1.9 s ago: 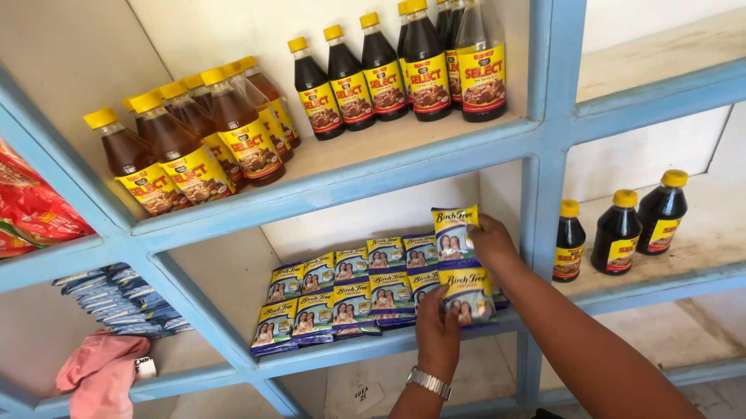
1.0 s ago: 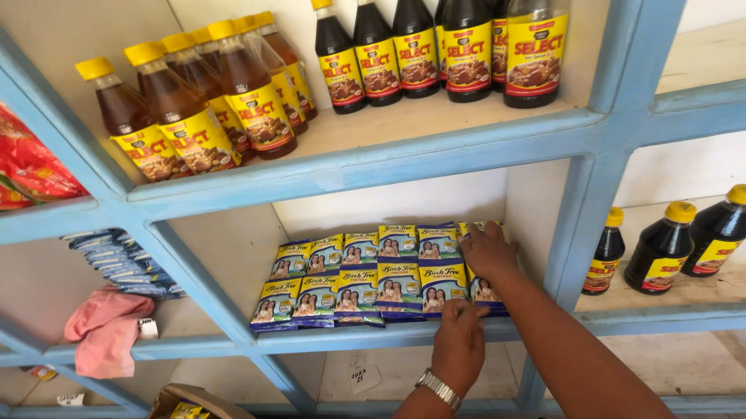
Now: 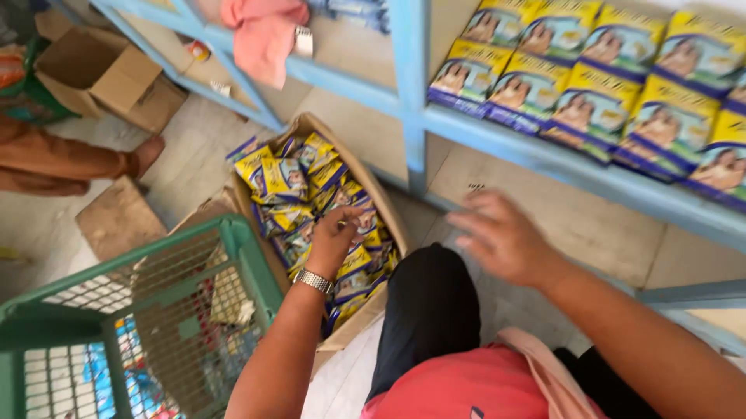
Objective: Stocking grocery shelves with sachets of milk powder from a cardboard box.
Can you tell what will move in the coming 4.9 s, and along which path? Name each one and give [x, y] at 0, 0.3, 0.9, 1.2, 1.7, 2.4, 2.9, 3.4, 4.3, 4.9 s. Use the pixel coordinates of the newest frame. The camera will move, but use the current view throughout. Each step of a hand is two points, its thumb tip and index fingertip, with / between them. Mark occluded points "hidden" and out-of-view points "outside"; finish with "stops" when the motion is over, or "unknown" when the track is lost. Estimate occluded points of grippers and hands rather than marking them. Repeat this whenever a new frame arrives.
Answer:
yellow Birch Tree twin sachet: hidden hidden [353, 254] [411, 217] [514, 257] [528, 260] [551, 288] [543, 292] [570, 262] [620, 103]
left hand: [354, 224]/[359, 216] [354, 288]/[361, 277] [335, 254]/[345, 248] [380, 217]/[377, 209] [484, 240]/[488, 229] [504, 243]/[517, 236] [535, 289]/[546, 272] [538, 290]/[544, 276] [534, 278]/[544, 264] [547, 159]/[544, 129]
right hand: [463, 241]/[456, 217] [382, 286]/[375, 265] [389, 277]/[384, 258] [440, 235]/[442, 214] [529, 249]/[524, 243] [549, 298]/[556, 277] [568, 279]/[558, 270] [563, 277]/[549, 274] [602, 255]/[591, 241] [665, 84]/[653, 88]

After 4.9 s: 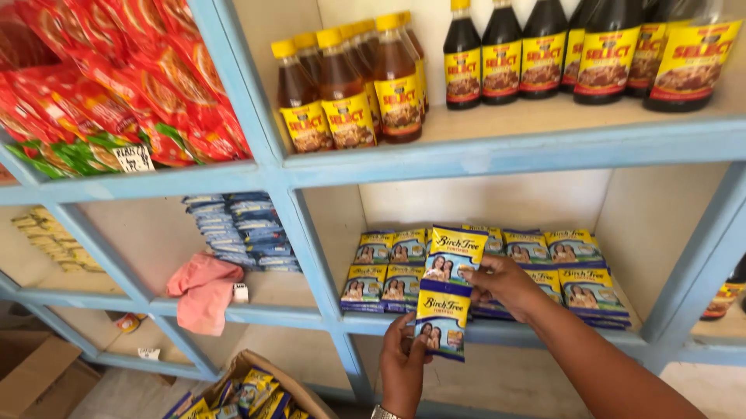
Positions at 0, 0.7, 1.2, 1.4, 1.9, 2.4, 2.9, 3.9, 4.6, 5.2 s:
yellow Birch Tree twin sachet: [448, 290] [447, 247] [450, 257] [451, 263] [442, 258] stops
left hand: [425, 337]/[415, 316] [430, 284]/[428, 266] [433, 288]/[435, 270] [417, 303]/[420, 287] outside outside outside outside/[453, 413] [444, 414]/[446, 398] outside/[462, 416]
right hand: [464, 274]/[462, 277] [456, 232]/[457, 232] [426, 256]/[436, 234] [426, 258]/[437, 237] [382, 335]/[375, 311] outside outside outside outside outside

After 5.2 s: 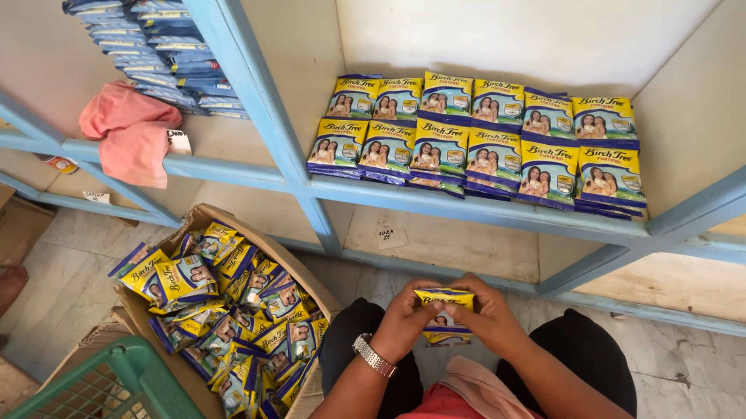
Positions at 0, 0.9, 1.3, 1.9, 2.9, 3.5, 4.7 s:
yellow Birch Tree twin sachet: [444, 315] [449, 318] [437, 313] [486, 287] [448, 206] [403, 88] [402, 100]
left hand: [439, 304]/[439, 289] [442, 307]/[445, 299] [426, 290]/[431, 289] [454, 314]/[453, 310] [414, 256]/[412, 237] [384, 146]/[372, 134] [275, 272]/[278, 262]
right hand: [449, 304]/[449, 298] [462, 300]/[461, 308] [438, 326]/[433, 312] [487, 281]/[488, 273] [475, 196]/[476, 198] [423, 71]/[424, 75] [344, 177]/[337, 141]

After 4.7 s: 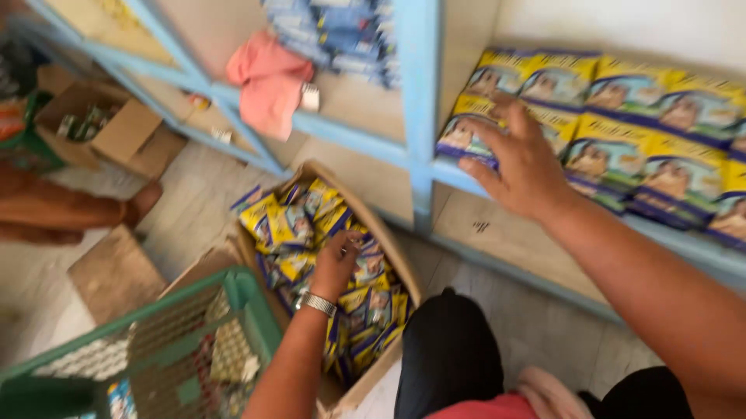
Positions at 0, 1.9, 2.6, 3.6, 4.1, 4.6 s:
yellow Birch Tree twin sachet: hidden [439, 252] [548, 258] [548, 282] [566, 318] [558, 337]
right hand: [460, 171]/[462, 128] [440, 263]/[443, 245] [562, 285]/[562, 239] [565, 290]/[563, 284] [558, 315]/[567, 311] [553, 328]/[549, 324]

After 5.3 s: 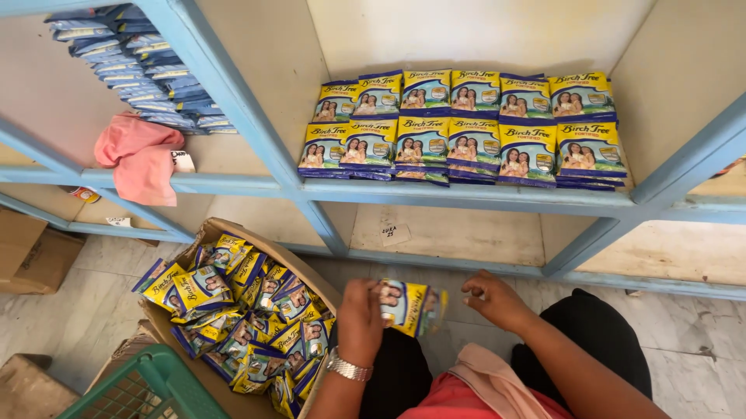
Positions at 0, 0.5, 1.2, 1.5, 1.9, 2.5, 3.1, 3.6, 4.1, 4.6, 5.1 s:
yellow Birch Tree twin sachet: [408, 308] [373, 336] [363, 334] [376, 316] [382, 294] [344, 109] [340, 90] [341, 91] [343, 104] stops
left hand: [378, 290]/[377, 285] [314, 336]/[313, 338] [303, 342]/[300, 341] [316, 328]/[313, 325] [328, 312]/[321, 306] [331, 180]/[325, 165] [325, 143]/[326, 135] [329, 144]/[329, 139] [261, 294]/[263, 286] [273, 343]/[274, 329] [278, 357]/[283, 347]
right hand: [461, 304]/[461, 299] [412, 288]/[404, 304] [427, 286]/[420, 307] [426, 306]/[417, 304] [417, 283]/[414, 280] [374, 77]/[371, 77] [367, 60]/[365, 57] [330, 98]/[333, 77] [321, 133]/[320, 127] [303, 333]/[305, 327] [303, 328]/[307, 324]

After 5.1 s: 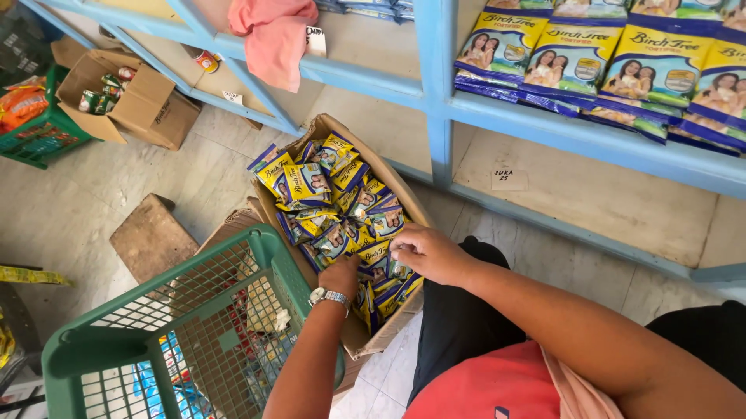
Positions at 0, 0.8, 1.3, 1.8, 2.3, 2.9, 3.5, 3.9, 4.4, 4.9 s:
yellow Birch Tree twin sachet: hidden [386, 226] [505, 179] [522, 215] [578, 247] [629, 236] [591, 270] [579, 274] [602, 238] [720, 186]
left hand: [351, 270]/[357, 262] [374, 241]/[373, 234] [428, 233]/[422, 215] [468, 229]/[479, 204] [571, 260]/[580, 212] [560, 276]/[561, 273] [559, 249]/[559, 233] [548, 246]/[546, 247] [559, 266]/[559, 235] [636, 247]/[643, 229]
right hand: [393, 256]/[396, 253] [403, 257]/[405, 216] [512, 180]/[517, 167] [548, 274]/[538, 223] [596, 228]/[568, 214] [722, 187]/[695, 177] [597, 252]/[580, 242] [571, 270]/[567, 258] [613, 234]/[606, 217] outside

